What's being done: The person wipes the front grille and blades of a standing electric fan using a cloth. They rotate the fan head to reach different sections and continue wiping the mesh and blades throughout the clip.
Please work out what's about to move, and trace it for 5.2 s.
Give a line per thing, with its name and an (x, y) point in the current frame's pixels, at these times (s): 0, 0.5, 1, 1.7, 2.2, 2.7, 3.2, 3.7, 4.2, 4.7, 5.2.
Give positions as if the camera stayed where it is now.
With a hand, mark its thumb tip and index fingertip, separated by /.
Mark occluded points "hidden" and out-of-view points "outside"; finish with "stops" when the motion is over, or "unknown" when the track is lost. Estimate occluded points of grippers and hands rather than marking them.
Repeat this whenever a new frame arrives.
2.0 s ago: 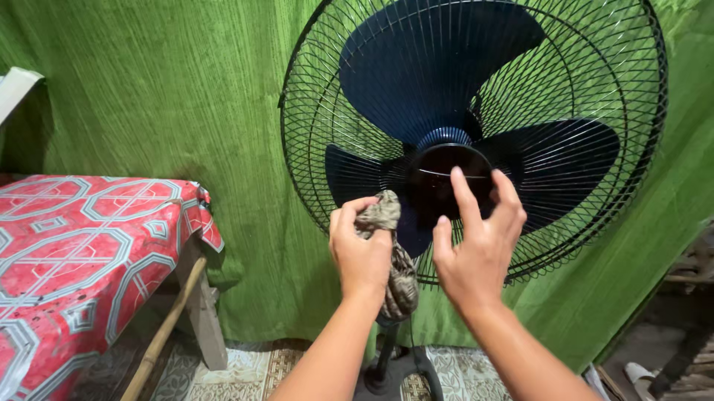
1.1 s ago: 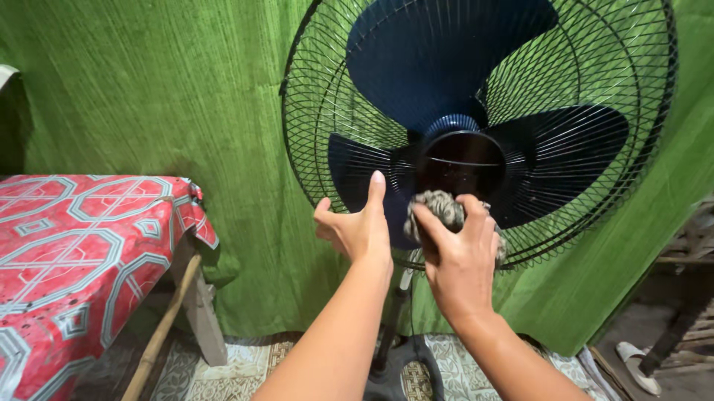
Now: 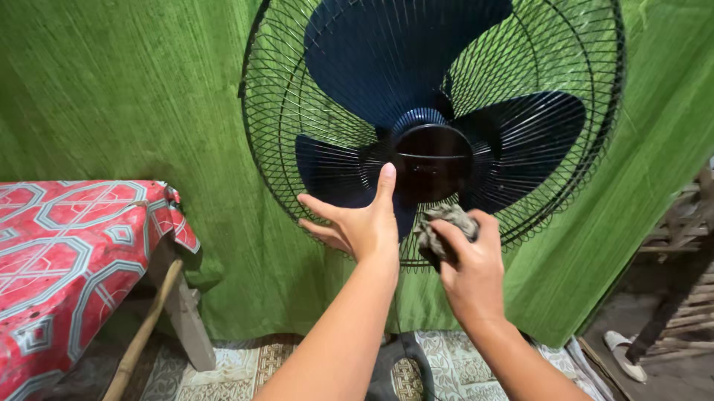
camouflage cloth with blue-lettered black band: (446, 229) (512, 216) (554, 194) (535, 187) (562, 103) (519, 38) outside (470, 34) (546, 56) (574, 80) (583, 102)
black standing fan with blue blades: (428, 125) (438, 122) (429, 117) (423, 114) (436, 110) (431, 109) (421, 118) (414, 113) (416, 115) (442, 121) (451, 111)
left hand: (391, 170)/(297, 198) (463, 199)/(414, 119) (467, 174)/(439, 96) (473, 161)/(459, 90) (433, 53)/(426, 7) (421, 1)/outside outside outside outside (455, 15)/outside (523, 2)/(511, 1)
right hand: (448, 255)/(437, 221) (524, 216)/(545, 184) (563, 183)/(597, 165) (537, 174)/(564, 162) (539, 115)/(614, 60) (522, 56)/(557, 1) outside (404, 42)/outside (548, 106)/(559, 46) (589, 54)/(587, 62) (598, 79)/(596, 72)

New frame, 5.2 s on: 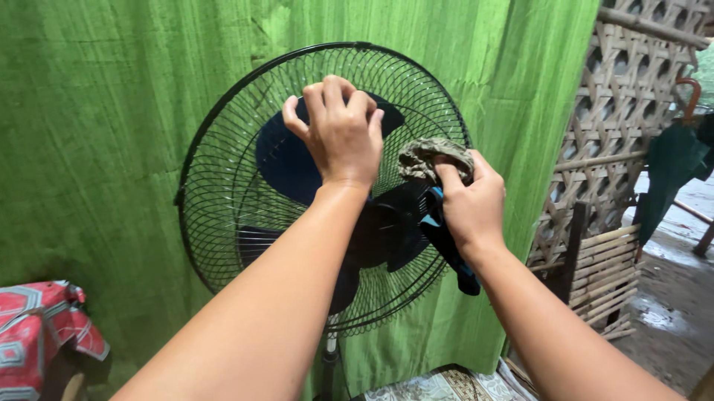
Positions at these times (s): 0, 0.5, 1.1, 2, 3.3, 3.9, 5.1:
camouflage cloth with blue-lettered black band: (437, 178) (434, 178) (452, 215) (429, 236) (336, 130) (254, 174) (359, 104)
black standing fan with blue blades: (346, 195) (334, 199) (334, 199) (334, 199) (324, 200) (324, 196) (320, 205)
left hand: (381, 114)/(371, 115) (388, 143)/(374, 147) (440, 202)/(429, 194) (394, 173)/(380, 172) (192, 145)/(166, 145) (190, 146)/(166, 148) (202, 138)/(172, 139)
right hand: (441, 163)/(440, 157) (440, 161)/(434, 158) (472, 170)/(452, 173) (440, 216)/(431, 214) (328, 156)/(346, 118) (259, 205)/(242, 179) (341, 115)/(363, 103)

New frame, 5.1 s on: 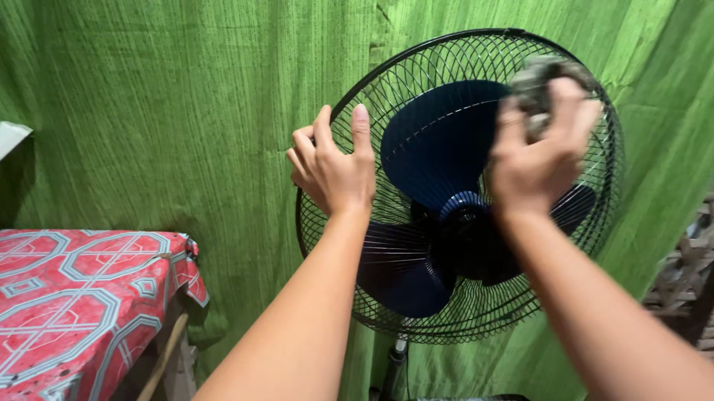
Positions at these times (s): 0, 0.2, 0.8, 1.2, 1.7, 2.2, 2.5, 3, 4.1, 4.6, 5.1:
camouflage cloth with blue-lettered black band: (541, 91) (539, 104) (470, 151) (546, 124) (515, 169) (656, 104) (573, 151) (621, 89) (557, 216) (575, 235) (566, 248)
black standing fan with blue blades: (460, 195) (460, 191) (461, 193) (470, 193) (475, 189) (487, 184) (481, 185) (482, 184) (468, 186) stops
left hand: (362, 113)/(328, 111) (366, 113)/(332, 112) (352, 110)/(323, 106) (468, 88)/(437, 53) (474, 96)/(439, 59) (483, 115)/(446, 71) (500, 125)/(452, 78) (533, 200)/(502, 132) (535, 209)/(504, 144) (535, 213)/(512, 148) (535, 213)/(513, 148)
right hand: (514, 102)/(546, 90) (512, 106)/(551, 92) (462, 170)/(486, 145) (540, 128)/(569, 113) (498, 187)/(524, 162) (630, 105)/(663, 97) (544, 160)/(582, 150) (591, 106)/(625, 86) (540, 210)/(561, 204) (585, 205)/(593, 208) (581, 222)/(588, 222)

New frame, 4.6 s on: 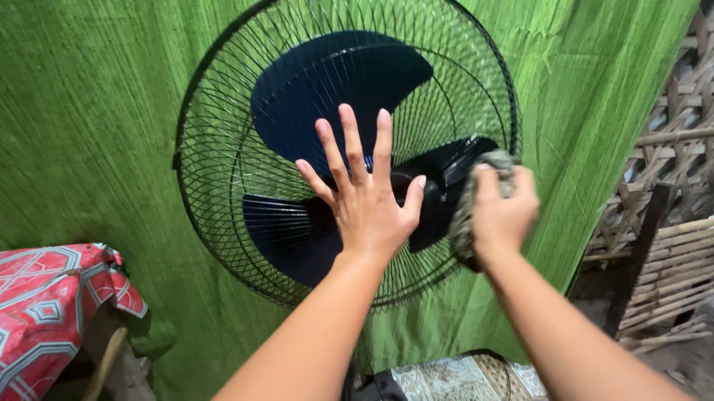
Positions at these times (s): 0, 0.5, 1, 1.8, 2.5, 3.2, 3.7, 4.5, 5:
camouflage cloth with blue-lettered black band: (477, 200) (468, 214) (451, 205) (439, 192) (407, 182) (383, 181) (353, 273) (409, 254) (420, 247)
black standing fan with blue blades: (357, 162) (356, 162) (351, 159) (355, 161) (360, 167) (354, 172) (347, 174) (353, 174) (352, 171)
left hand: (425, 182)/(384, 115) (427, 182)/(386, 115) (421, 176)/(380, 117) (402, 183)/(386, 128) (376, 207)/(363, 151) (326, 224)/(302, 164) (315, 230)/(290, 165) (353, 231)/(299, 166) (355, 226)/(299, 165)
right hand: (483, 169)/(494, 171) (479, 187)/(488, 186) (453, 184)/(461, 188) (426, 194)/(446, 187) (394, 202)/(410, 179) (369, 200)/(379, 176) (357, 296)/(348, 270) (398, 267)/(417, 241) (421, 260)/(427, 233)

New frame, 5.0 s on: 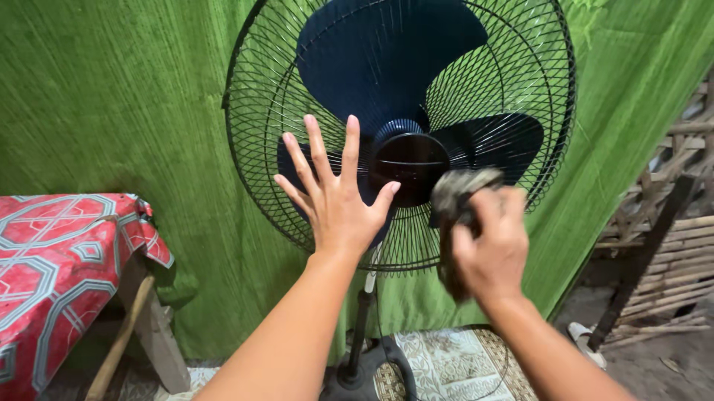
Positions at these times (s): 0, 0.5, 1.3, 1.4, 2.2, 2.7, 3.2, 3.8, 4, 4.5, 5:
camouflage cloth with blue-lettered black band: (460, 212) (410, 236) (390, 234) (389, 241) (436, 237) (499, 275) (462, 225) (472, 246) (466, 233) (478, 241) (461, 204)
black standing fan with blue blades: (402, 129) (402, 134) (405, 129) (401, 128) (401, 126) (391, 125) (413, 121) (417, 126) (410, 123) (407, 122) (403, 121)
left hand: (397, 186)/(351, 119) (393, 190)/(348, 124) (389, 188)/(338, 125) (389, 186)/(337, 124) (421, 191)/(400, 129) (425, 190)/(384, 127) (437, 173)/(419, 136) (447, 187)/(418, 143) (442, 184)/(416, 143) (439, 185)/(410, 142) (421, 177)/(401, 139)
right hand: (459, 224)/(469, 198) (408, 261)/(403, 236) (384, 255)/(382, 231) (386, 256)/(383, 231) (433, 238)/(439, 211) (492, 262)/(508, 256) (457, 213)/(464, 213) (489, 232)/(491, 237) (473, 203)/(479, 211) (519, 210)/(518, 213) (474, 169)/(477, 170)

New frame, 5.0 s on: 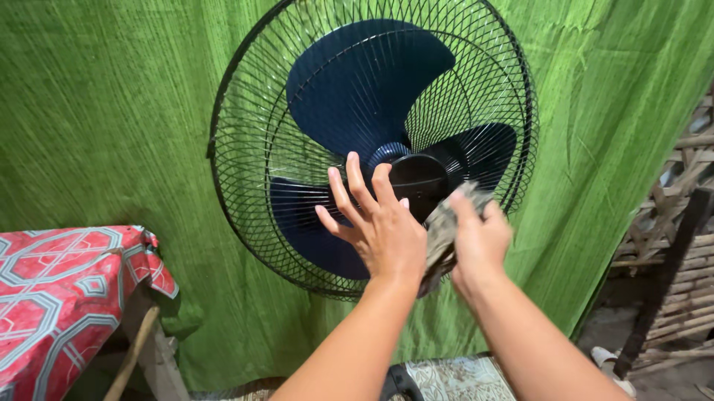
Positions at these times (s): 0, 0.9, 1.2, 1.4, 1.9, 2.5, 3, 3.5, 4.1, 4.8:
camouflage cloth with blue-lettered black band: (448, 228) (463, 167) (449, 165) (395, 182) (267, 194) (310, 161) (235, 149) (326, 196) (237, 143) (267, 148)
black standing fan with blue blades: (384, 150) (376, 147) (383, 151) (391, 150) (389, 165) (381, 157) (385, 154) (386, 155) (387, 156) (382, 156)
left hand: (406, 204)/(383, 168) (406, 227)/(383, 165) (421, 227)/(385, 171) (404, 221)/(385, 191) (255, 192)/(223, 187) (320, 193)/(298, 154) (263, 173)/(221, 156) (330, 225)/(311, 186) (247, 164)/(215, 137) (283, 168)/(246, 145)
right hand: (459, 193)/(462, 194) (449, 169)/(465, 165) (420, 161)/(452, 149) (407, 155)/(400, 160) (379, 190)/(421, 143) (369, 207)/(399, 159) (354, 207)/(407, 165) (361, 204)/(402, 165) stops

